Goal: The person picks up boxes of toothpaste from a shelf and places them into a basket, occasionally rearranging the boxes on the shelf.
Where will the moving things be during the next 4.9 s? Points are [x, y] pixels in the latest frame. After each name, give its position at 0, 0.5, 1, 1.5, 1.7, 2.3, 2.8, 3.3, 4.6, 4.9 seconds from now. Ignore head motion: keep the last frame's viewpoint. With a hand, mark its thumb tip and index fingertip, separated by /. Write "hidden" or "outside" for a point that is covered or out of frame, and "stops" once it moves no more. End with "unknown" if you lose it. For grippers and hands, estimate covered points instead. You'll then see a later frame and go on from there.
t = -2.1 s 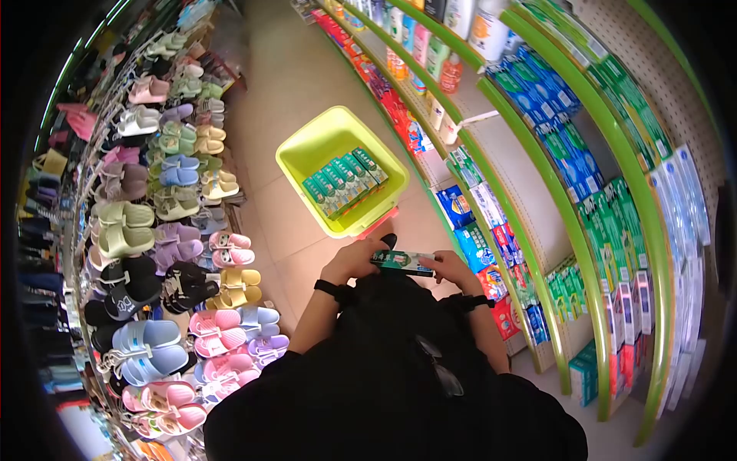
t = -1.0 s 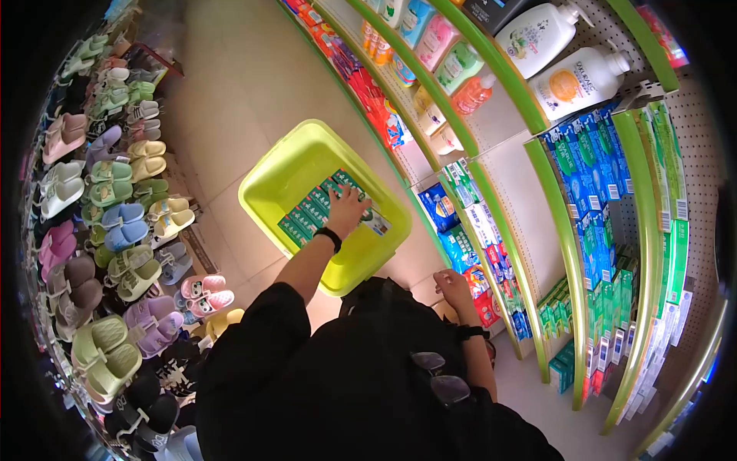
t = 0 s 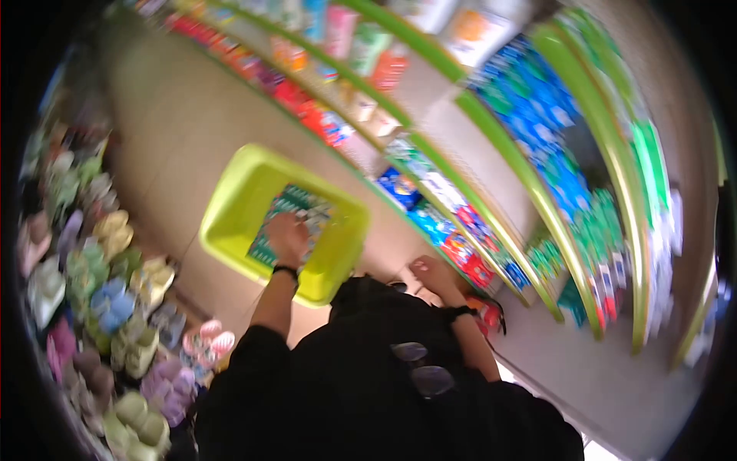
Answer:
green Darlie toothpaste box: hidden hidden hidden hidden hidden hidden hidden hidden [549, 267] [537, 278]
left hand: [300, 223]/[295, 218] [333, 271]/[326, 267] [410, 278]/[400, 272] [501, 279]/[491, 277] [532, 269]/[522, 268] [543, 249]/[541, 242] [542, 251]/[537, 246] [539, 249]/[538, 247] [544, 248]/[541, 247] [536, 259]/[536, 255]
right hand: [410, 267]/[414, 265] [432, 279]/[435, 274] [480, 307]/[480, 301] [502, 314]/[500, 312] [519, 307]/[517, 305] [551, 274]/[560, 274] [549, 276]/[560, 280] [548, 278]/[554, 280] [553, 284]/[550, 284] [546, 293]/[538, 292]

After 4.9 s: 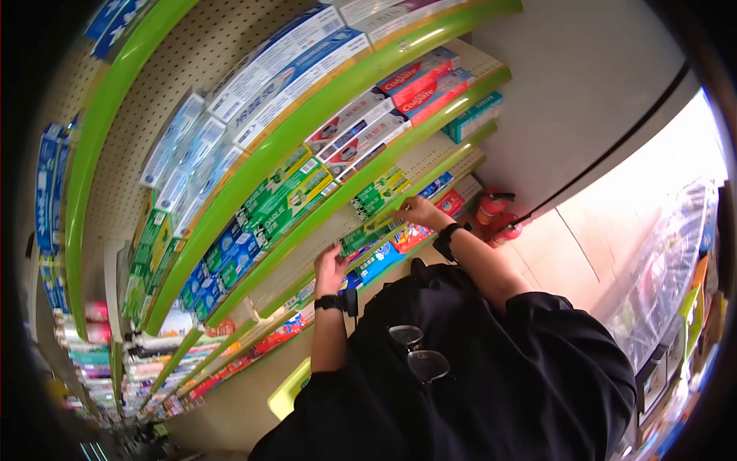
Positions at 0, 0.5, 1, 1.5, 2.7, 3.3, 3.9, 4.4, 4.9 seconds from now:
green Darlie toothpaste box: [368, 233] [372, 336] [366, 378] [316, 383] [348, 359] [304, 366] [297, 394] stops
left hand: [338, 244]/[337, 240] [361, 356]/[361, 353] [362, 395]/[363, 392] [316, 415]/[304, 424] [336, 417]/[326, 418] [336, 430]/[333, 429] [321, 438]/[322, 439] [333, 436]/[337, 437] [334, 439]/[337, 440]
right hand: [391, 216]/[401, 215] [377, 308]/[390, 309] [355, 359]/[374, 350] [317, 370]/[335, 366] [347, 360]/[360, 353] [311, 373]/[325, 363] [301, 393]/[302, 380] [313, 384]/[309, 377] [316, 390]/[312, 382]

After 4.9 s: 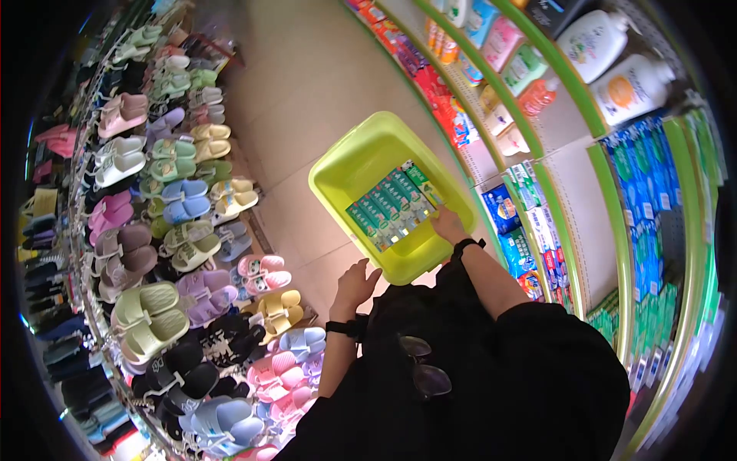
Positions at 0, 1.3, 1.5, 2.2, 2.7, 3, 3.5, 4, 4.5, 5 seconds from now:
green Darlie toothpaste box: hidden hidden hidden hidden hidden hidden hidden hidden [570, 383] [552, 377]
left hand: [381, 271]/[367, 260] [503, 348]/[507, 330] [518, 369]/[524, 352] [582, 361]/[607, 358] [610, 349]/[625, 335] [608, 343]/[625, 333] [617, 322]/[619, 313] [612, 338]/[618, 334] [561, 377]/[583, 372] [533, 355]/[551, 337]
right hand: [434, 219]/[441, 208] [532, 360]/[547, 352] [538, 371]/[552, 371] [544, 394]/[541, 393] [555, 383]/[551, 383] [561, 383]/[556, 382] [562, 385]/[557, 386] [568, 384]/[565, 384] [575, 392]/[570, 383] [565, 384]/[560, 378]

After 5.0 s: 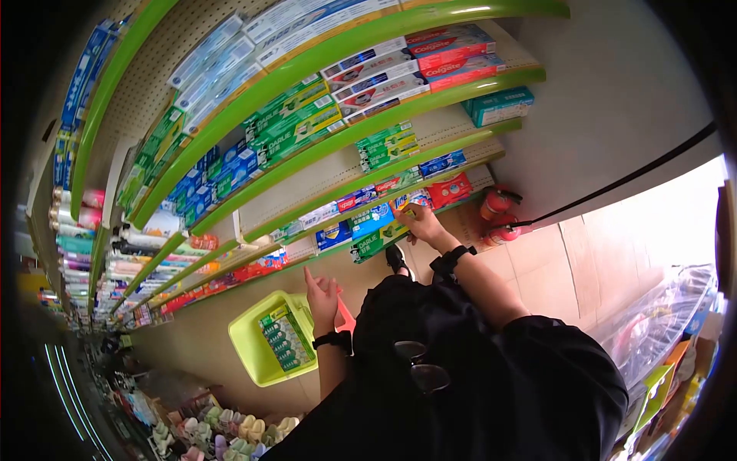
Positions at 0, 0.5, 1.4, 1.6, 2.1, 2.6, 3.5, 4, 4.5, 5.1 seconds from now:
green Darlie toothpaste box: [381, 239] [345, 271] [303, 325] [297, 335] [301, 337] [290, 349] [290, 361] stops
left hand: [332, 280]/[305, 267] [325, 321]/[323, 326] [296, 369]/[297, 373] [293, 376]/[294, 379] [286, 378]/[285, 378] [280, 367]/[270, 355] [284, 359]/[284, 352] [271, 358]/[269, 358] [308, 379]/[307, 380] [314, 356]/[311, 362]
right hand: [396, 214]/[401, 217] [347, 250]/[356, 250] [291, 315]/[301, 313] [281, 325]/[291, 321] [284, 329]/[293, 324] [272, 349]/[278, 345] [314, 340]/[322, 337] [314, 336]/[322, 334] [304, 334]/[314, 330] [334, 304]/[344, 300]

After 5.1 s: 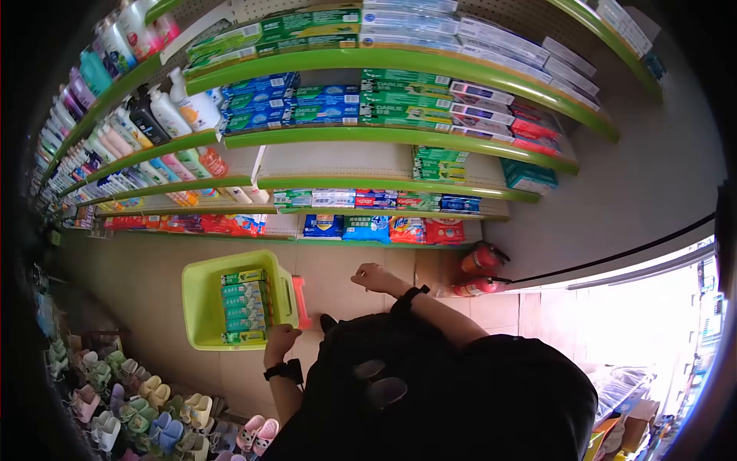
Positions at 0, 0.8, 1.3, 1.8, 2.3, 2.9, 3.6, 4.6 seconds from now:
green Darlie toothpaste box: hidden hidden hidden hidden hidden [404, 247] [353, 313] [262, 319]
left hand: [298, 330]/[290, 336] [392, 260]/[369, 272] [411, 185]/[397, 188] [417, 154]/[413, 159] [405, 154]/[405, 160] [393, 228]/[393, 238] [336, 317]/[339, 328] [251, 326]/[250, 312]
right hand: [352, 280]/[359, 280] [453, 261]/[451, 267] [454, 220]/[453, 228] [462, 219]/[461, 225] [459, 225]/[460, 231] [442, 239]/[440, 244] [375, 290]/[383, 299] [292, 310]/[302, 309]

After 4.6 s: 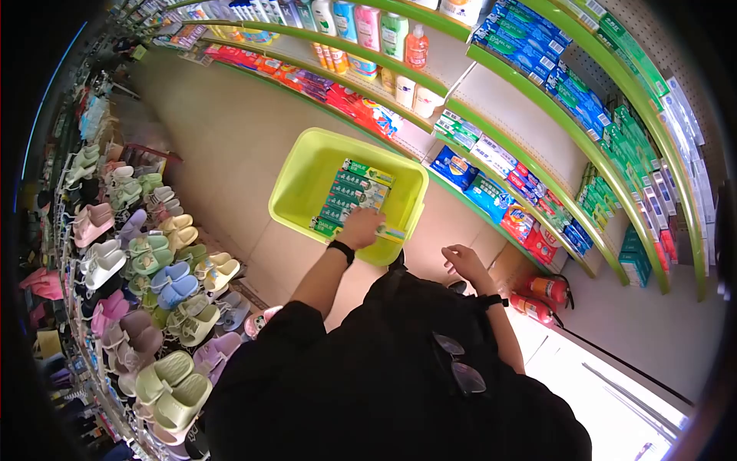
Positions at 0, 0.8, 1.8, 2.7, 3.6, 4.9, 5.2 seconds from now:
green Darlie toothpaste box: [378, 229] [345, 223] [342, 222] [342, 222] hidden hidden hidden
left hand: [374, 236]/[382, 221] [348, 236]/[348, 211] [387, 238]/[380, 242] [512, 234]/[503, 240] [583, 202]/[576, 200] [581, 189]/[576, 189] [588, 183]/[588, 181]
right hand: [444, 250]/[445, 252] [441, 258]/[442, 264] [451, 247]/[452, 251] [543, 262]/[538, 266] [590, 247]/[588, 249] [619, 215]/[615, 214] [624, 219]/[617, 218]

